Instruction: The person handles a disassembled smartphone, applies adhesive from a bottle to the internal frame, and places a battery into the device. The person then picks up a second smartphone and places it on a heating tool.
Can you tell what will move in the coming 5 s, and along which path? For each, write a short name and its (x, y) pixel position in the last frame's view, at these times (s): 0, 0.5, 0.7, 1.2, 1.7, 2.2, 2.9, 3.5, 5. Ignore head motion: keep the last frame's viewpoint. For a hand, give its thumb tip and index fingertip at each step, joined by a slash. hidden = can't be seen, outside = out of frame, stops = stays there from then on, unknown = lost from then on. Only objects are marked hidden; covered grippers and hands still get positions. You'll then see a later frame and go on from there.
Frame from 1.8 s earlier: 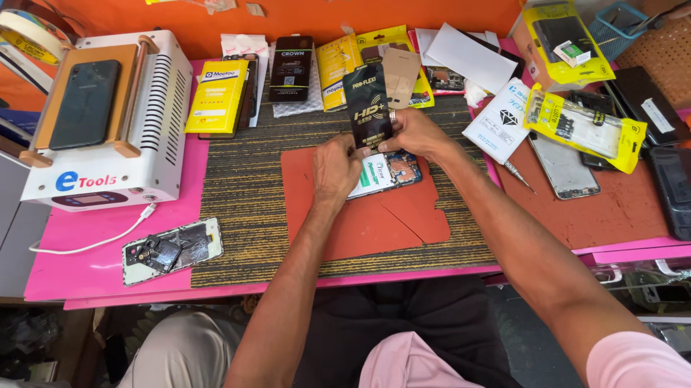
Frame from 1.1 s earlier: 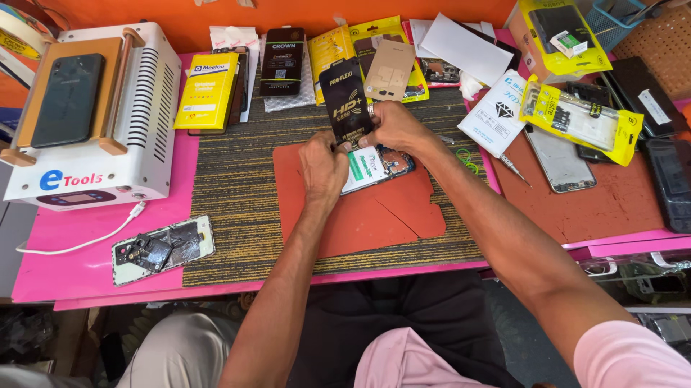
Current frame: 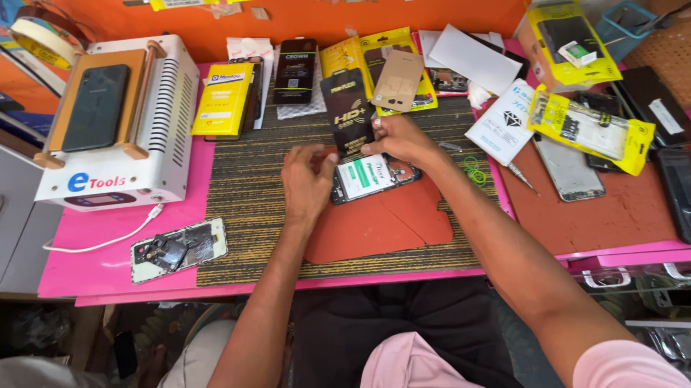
black HD+ plastic sheet: (349, 113) (351, 120) (335, 123) (260, 155) (235, 162) (386, 182) (362, 118) (364, 123) (360, 117)
left hand: (332, 157)/(322, 148) (322, 137)/(324, 130) (313, 147)/(315, 140) (246, 184)/(244, 175) (229, 196)/(227, 184) (351, 164)/(363, 155) (343, 160)/(349, 152) (357, 161)/(353, 151) (354, 160)/(348, 153)
right hand: (365, 149)/(376, 144) (400, 121)/(397, 124) (381, 127)/(378, 130) (310, 146)/(312, 150) (293, 148)/(293, 150) (405, 122)/(403, 125) stops

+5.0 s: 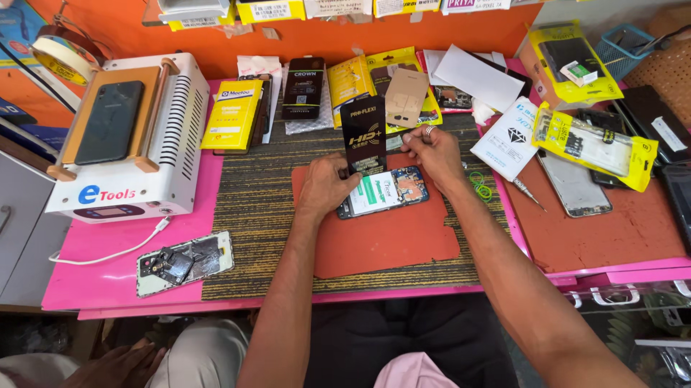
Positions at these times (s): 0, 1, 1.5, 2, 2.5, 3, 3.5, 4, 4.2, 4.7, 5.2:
opened smartphone with white and green battery: (381, 192) (381, 192) (381, 194) (361, 149) (383, 150) (384, 158) (384, 162) (381, 159) (379, 167) (379, 165) (374, 169)
black HD+ plastic sheet: (364, 135) (364, 138) (363, 137) (301, 110) (328, 128) (333, 135) (335, 138) (328, 131) (339, 112) (370, 105) (372, 128)
left hand: (357, 176)/(351, 169) (358, 177)/(355, 168) (357, 176)/(352, 168) (326, 148)/(324, 133) (358, 160)/(354, 150) (365, 163)/(364, 159) (364, 165)/(357, 162) (359, 165)/(356, 154) (354, 163)/(358, 159) (345, 155)/(344, 142) (340, 153)/(340, 149)
right hand: (407, 139)/(406, 142) (406, 142)/(406, 144) (405, 141)/(405, 143) (397, 139)/(409, 111) (389, 151)/(394, 129) (394, 151)/(397, 134) (393, 152)/(396, 140) (394, 147)/(394, 136) (404, 135)/(403, 121) (398, 147)/(400, 134) (396, 160)/(402, 145)

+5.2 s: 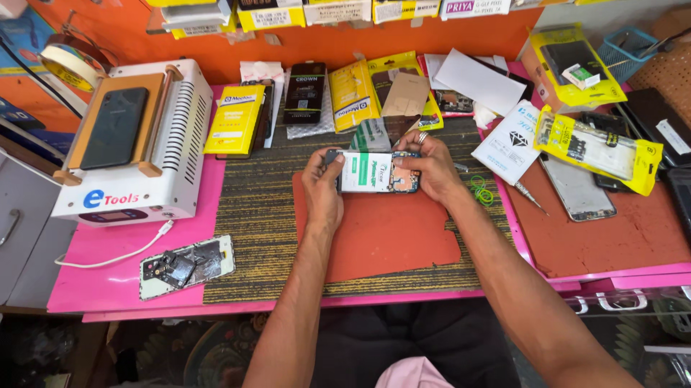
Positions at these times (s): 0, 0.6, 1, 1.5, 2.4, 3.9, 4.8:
black HD+ plastic sheet: (373, 131) (376, 132) (381, 129) (382, 127) (383, 124) (380, 128) (380, 118)
right hand: (397, 163)/(402, 148) (396, 163)/(399, 150) (396, 169)/(394, 151) (395, 168)/(394, 152) (396, 166)/(395, 152) (389, 165)/(392, 164) (391, 160)/(392, 158)

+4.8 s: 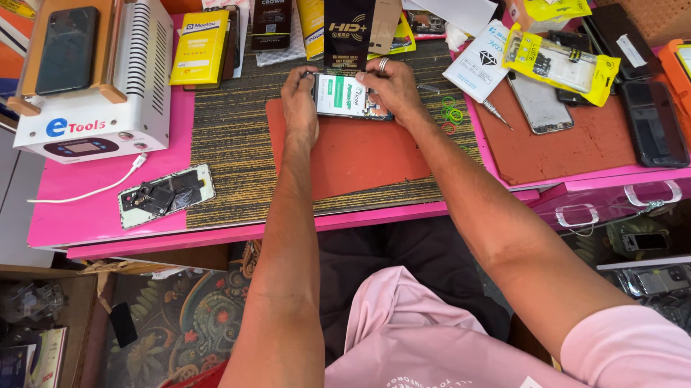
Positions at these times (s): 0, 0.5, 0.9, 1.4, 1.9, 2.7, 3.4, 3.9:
black HD+ plastic sheet: (348, 31) (347, 25) (347, 26) (347, 25) (344, 24) (349, 35) (349, 34) (351, 78)
yellow squeeze bottle with black nozzle: hidden hidden hidden hidden hidden (222, 174) (219, 169) outside
left hand: (309, 77)/(319, 72) (308, 76)/(318, 71) (307, 74)/(317, 69) (307, 73)/(317, 68) (304, 76)/(315, 70) (305, 80)/(310, 75) (308, 79)/(314, 74) (328, 94)/(324, 71)
right hand: (360, 76)/(362, 76) (359, 75)/(361, 76) (356, 74)/(359, 75) (356, 73)/(358, 74) (354, 74)/(357, 76) (272, 161)/(254, 127) (225, 189)/(205, 150) outside

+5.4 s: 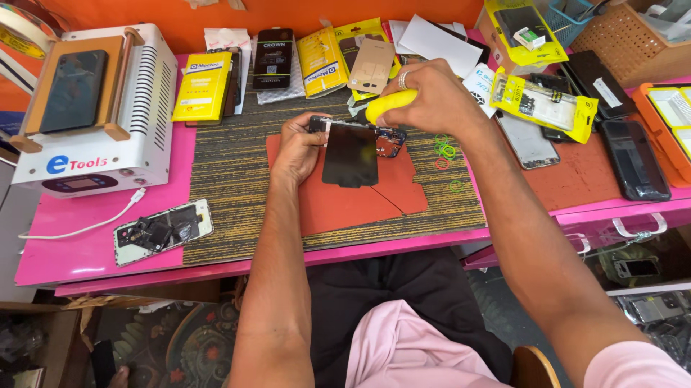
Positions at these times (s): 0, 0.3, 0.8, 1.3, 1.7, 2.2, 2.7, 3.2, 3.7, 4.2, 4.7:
black HD+ plastic sheet: (351, 154) (352, 147) (357, 70) (358, 70) (356, 71) (352, 72) (355, 66) (361, 74) (365, 67) (362, 99) (389, 84)
yellow squeeze bottle with black nozzle: (391, 107) (422, 111) (416, 117) (384, 103) (374, 107) (376, 109) (371, 82) (229, 147) (235, 139) stops
left hand: (328, 137)/(329, 119) (328, 130)/(328, 115) (323, 122)/(318, 105) (325, 122)/(324, 109) (325, 123)/(325, 111) (322, 126)/(322, 114) (325, 122)/(324, 109) (329, 129)/(324, 113) (320, 110)/(318, 101) (331, 106)/(325, 99) (319, 100)/(325, 98)
right hand: (384, 123)/(388, 95) (415, 124)/(417, 102) (408, 120)/(413, 111) (375, 117)/(388, 92) (368, 121)/(379, 96) (370, 120)/(385, 98) (375, 80)/(372, 66) (233, 164)/(229, 131) (386, 80)/(407, 73) (381, 113)/(374, 108) (368, 125)/(369, 125)

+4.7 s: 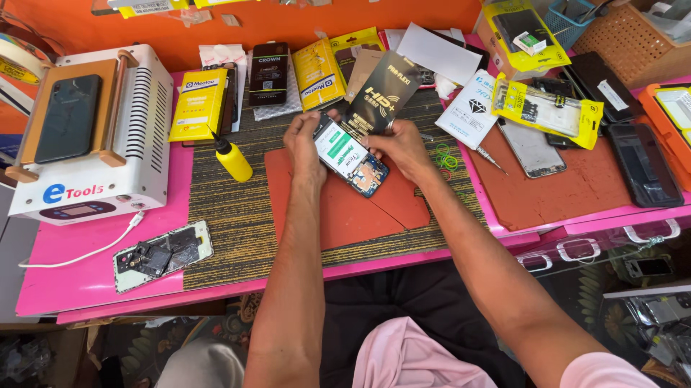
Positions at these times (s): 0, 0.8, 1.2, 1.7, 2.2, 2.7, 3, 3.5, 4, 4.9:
black HD+ plastic sheet: (385, 95) (383, 101) (384, 101) (387, 107) (383, 105) (385, 111) (390, 112) (389, 113) (387, 118) (383, 120)
left hand: (315, 115)/(321, 112) (288, 113)/(319, 110) (293, 112)/(321, 109) stops
right hand: (366, 137)/(367, 137) (362, 147)/(366, 143) (363, 138)/(366, 136) (357, 137)/(364, 117) (356, 135)/(364, 120) (364, 142)/(368, 146) (366, 147)/(369, 141) (369, 143)/(375, 145) (366, 148)/(367, 145) (363, 146)/(369, 145)

